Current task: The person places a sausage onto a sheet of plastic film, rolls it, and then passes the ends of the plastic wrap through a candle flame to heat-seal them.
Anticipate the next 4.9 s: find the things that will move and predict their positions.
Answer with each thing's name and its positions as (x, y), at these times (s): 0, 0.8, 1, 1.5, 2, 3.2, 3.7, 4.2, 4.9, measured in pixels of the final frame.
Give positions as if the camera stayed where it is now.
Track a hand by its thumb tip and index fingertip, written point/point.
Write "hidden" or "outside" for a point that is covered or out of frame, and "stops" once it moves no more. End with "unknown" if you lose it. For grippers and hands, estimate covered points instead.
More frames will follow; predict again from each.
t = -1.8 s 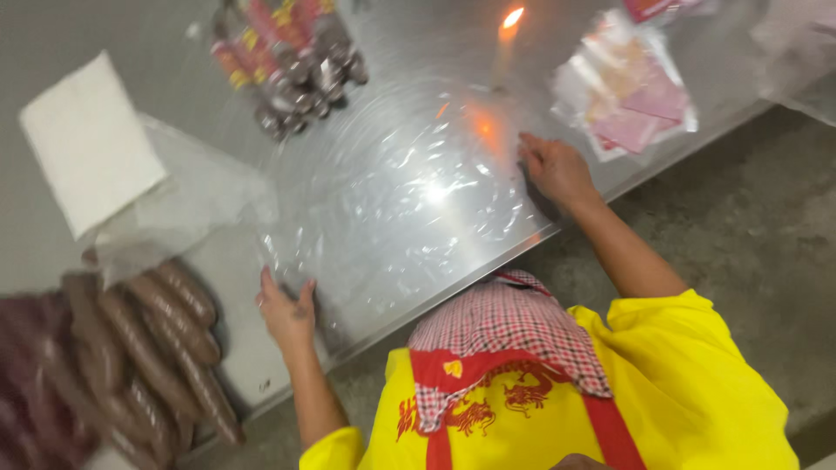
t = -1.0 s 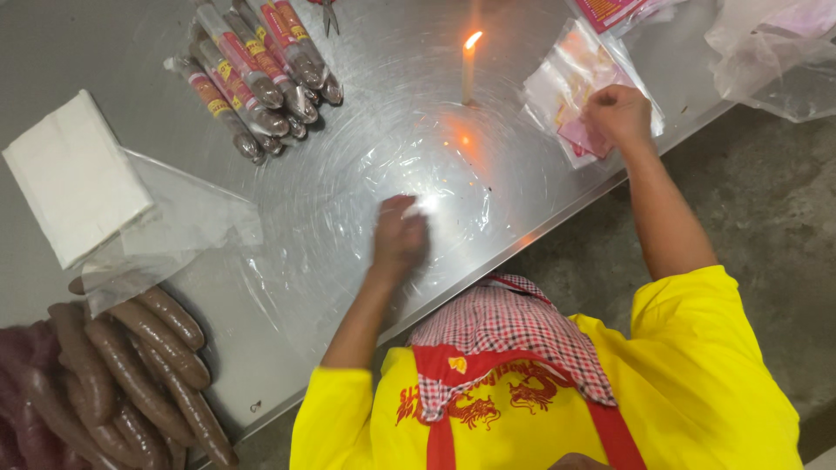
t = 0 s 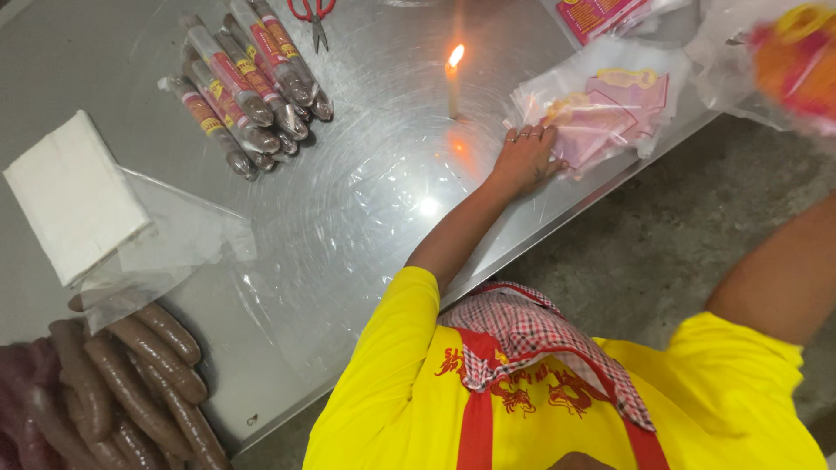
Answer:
clear plastic film sheet: (366, 238) (366, 238) (366, 238) (366, 238) (366, 238) (361, 245) (359, 248) (360, 251) (342, 246)
red and yellow printed plastic label: (797, 65) (457, 193) (444, 198) (413, 197) (396, 191) (375, 227) stops
left hand: (567, 165)/(553, 128) (405, 173)/(405, 163) (373, 184)/(357, 169) (364, 239)/(368, 250) (321, 185)/(314, 168) (354, 322)/(351, 317) (340, 351)/(337, 336) (328, 350)/(317, 338) (315, 236)/(314, 225)
right hand: outside/(833, 70) (504, 154)/(489, 133) (466, 144)/(465, 143) (421, 141)/(420, 138) (393, 146)/(391, 145) (476, 250)/(474, 241) (490, 261)/(479, 244) (493, 245)/(486, 235) (388, 254)/(382, 243)

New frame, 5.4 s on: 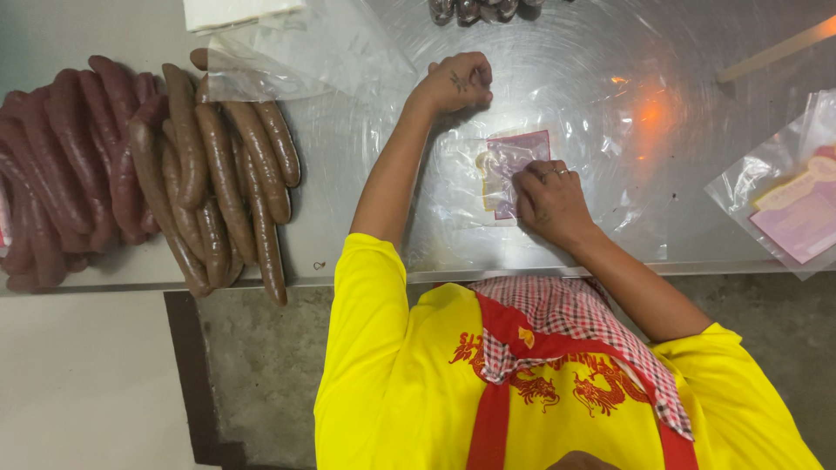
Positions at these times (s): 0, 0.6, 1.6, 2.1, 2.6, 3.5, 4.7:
clear plastic film sheet: (503, 176) (493, 170) (472, 189) (472, 189) (472, 189) (515, 185) (507, 180)
brown sausage: (280, 140) (280, 140) (280, 140) (260, 103) (400, 226) (499, 238) (502, 232)
left hand: (487, 101)/(484, 87) (459, 140)/(452, 135) (305, 148)/(286, 134) (272, 101)/(277, 116) (385, 267)/(384, 227) (535, 256)/(536, 240) (514, 252)/(515, 231)
right hand: (523, 193)/(518, 183) (531, 139)/(531, 135) (562, 197)/(558, 172) (533, 190)/(527, 168) (515, 227)/(537, 147) (543, 257)/(540, 226) (554, 249)/(550, 227)

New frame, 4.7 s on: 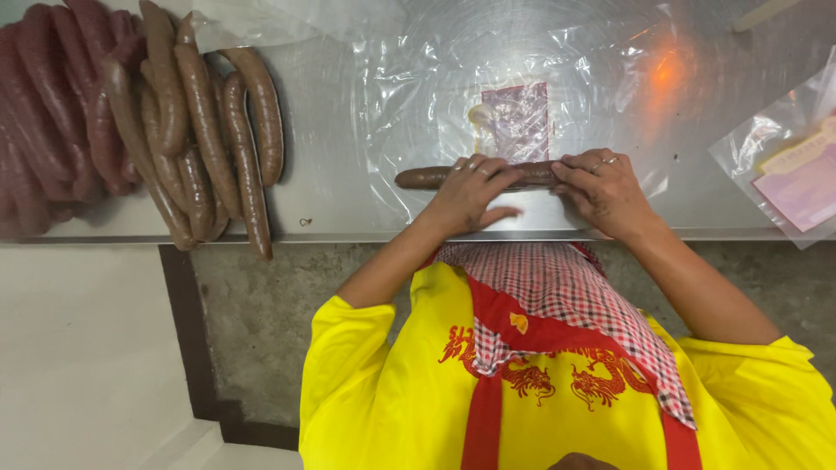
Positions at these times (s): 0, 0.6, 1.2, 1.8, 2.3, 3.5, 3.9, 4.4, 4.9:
clear plastic film sheet: (509, 120) (507, 122) (516, 117) (508, 115) (514, 116) (512, 106) (514, 106) (514, 100) (511, 83)
red and yellow printed plastic label: (512, 124) (512, 124) (512, 124) (512, 124) (512, 124) (512, 124) (515, 117) (511, 112) (516, 94)
brown sausage: (503, 175) (496, 181) (507, 174) (497, 177) (503, 175) (501, 156) (502, 158) (506, 148) (507, 93)
left hand: (515, 197)/(517, 174) (385, 188)/(372, 161) (484, 181)/(481, 173) (380, 186)/(379, 184) (491, 164)/(486, 163) (476, 157)/(466, 153) (479, 179)/(471, 154) (467, 125)/(447, 114) (451, 26)/outside
right hand: (558, 193)/(554, 169) (556, 191)/(549, 176) (665, 161)/(677, 157) (524, 181)/(524, 171) (535, 170)/(524, 158) (528, 162)/(543, 137) (528, 161)/(548, 138) (549, 117)/(562, 123) outside

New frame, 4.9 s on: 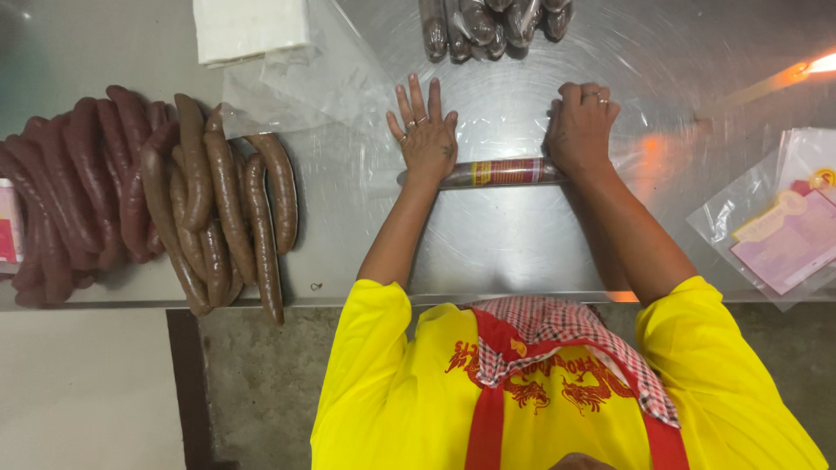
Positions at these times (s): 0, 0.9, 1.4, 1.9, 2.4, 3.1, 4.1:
clear plastic film sheet: (503, 163) (497, 129) (542, 155) (732, 185) (801, 120) (777, 173) (760, 146)
red and yellow printed plastic label: (507, 172) (492, 131) (549, 171) (723, 219) (795, 135) (762, 201) (750, 175)
brown sausage: (499, 172) (497, 129) (542, 155) (727, 192) (798, 123) (773, 178) (755, 154)
left hand: (453, 116)/(433, 81) (461, 141)/(467, 120) (480, 138)/(474, 82) (619, 172)/(635, 163) (614, 200)/(617, 192) (718, 198)/(735, 150) (621, 116)/(636, 92)
right hand: (555, 103)/(559, 92) (511, 141)/(512, 123) (551, 225)/(551, 204) (659, 241)/(670, 230) (731, 154)/(750, 150) (694, 210)/(703, 209) (694, 196)/(705, 195)

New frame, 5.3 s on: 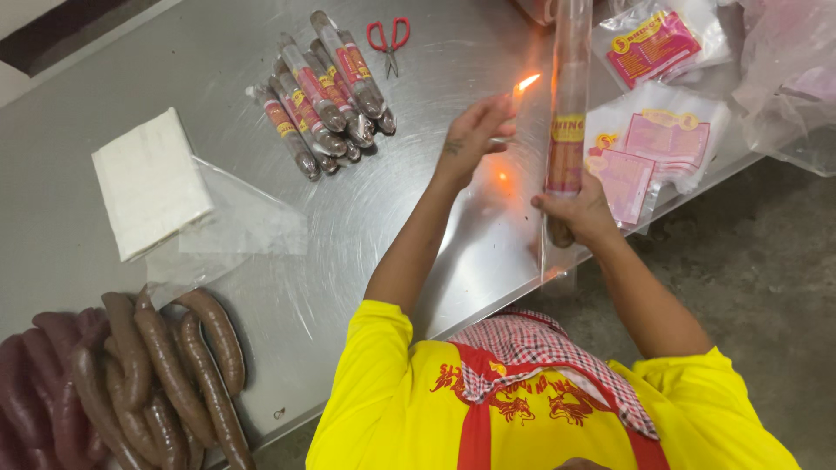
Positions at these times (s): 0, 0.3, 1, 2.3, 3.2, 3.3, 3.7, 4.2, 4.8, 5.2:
clear plastic film sheet: (568, 124) (554, 87) (478, 140) (564, 152) (546, 132) (548, 154) (565, 191) (555, 184) (543, 205) (524, 242)
red and yellow printed plastic label: (566, 150) (554, 104) (484, 170) (565, 140) (546, 125) (546, 148) (565, 188) (554, 175) (539, 198) (518, 239)
brown sausage: (568, 128) (554, 91) (479, 144) (564, 156) (547, 138) (549, 162) (565, 200) (557, 191) (545, 212) (526, 244)
left hand: (500, 106)/(507, 100) (466, 139)/(474, 143) (435, 114)/(464, 95) (488, 197)/(477, 161) (440, 177)/(445, 172) (445, 173)/(453, 169) (525, 122)/(519, 101) (430, 141)/(439, 127) (410, 140)/(432, 126) (457, 232)/(440, 167)
right hand: (536, 201)/(550, 182) (527, 152)/(537, 128) (474, 211)/(481, 189) (547, 177)/(554, 165) (531, 165)/(542, 152) (535, 186)/(543, 174) (545, 225)/(556, 206) (543, 211)/(551, 197) (538, 236)/(542, 215) (535, 270)/(529, 227)

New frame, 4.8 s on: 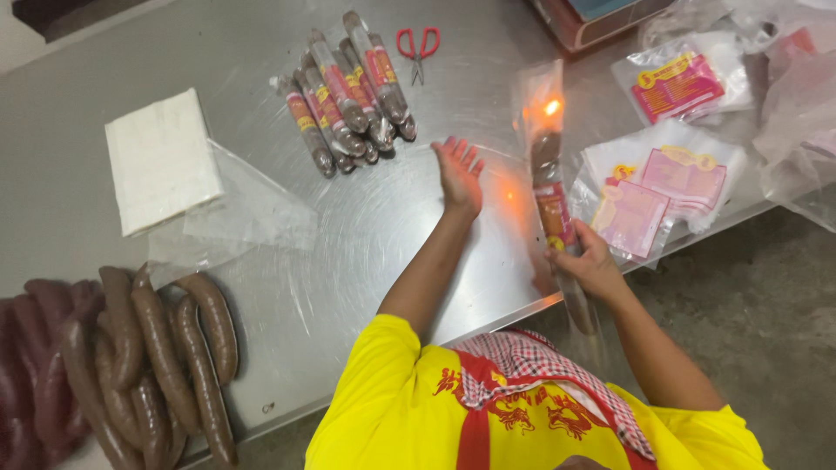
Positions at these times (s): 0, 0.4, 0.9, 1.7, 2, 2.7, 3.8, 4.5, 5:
clear plastic film sheet: (556, 225) (535, 257) (447, 280) (456, 306) (442, 278) (450, 234) (593, 228) (591, 223) (586, 228)
red and yellow printed plastic label: (554, 217) (529, 254) (432, 287) (447, 310) (429, 281) (421, 239) (579, 189) (576, 188) (571, 185)
brown sausage: (558, 231) (537, 260) (447, 280) (456, 306) (442, 278) (450, 234) (591, 222) (589, 217) (583, 220)
left hand: (433, 147)/(454, 137) (477, 238)/(470, 174) (344, 330)/(346, 311) (377, 324)/(382, 328) (354, 268)/(353, 286) (366, 263)/(364, 261) (516, 107)/(528, 96) (517, 100)/(527, 93) (519, 103)/(533, 92)
right hand: (549, 253)/(554, 233) (543, 286)/(541, 244) (536, 260)/(541, 230) (513, 253)/(524, 254) (484, 248)/(487, 247) (414, 265)/(422, 215) (586, 205)/(564, 197) (593, 196)/(570, 196) (576, 205)/(560, 203)

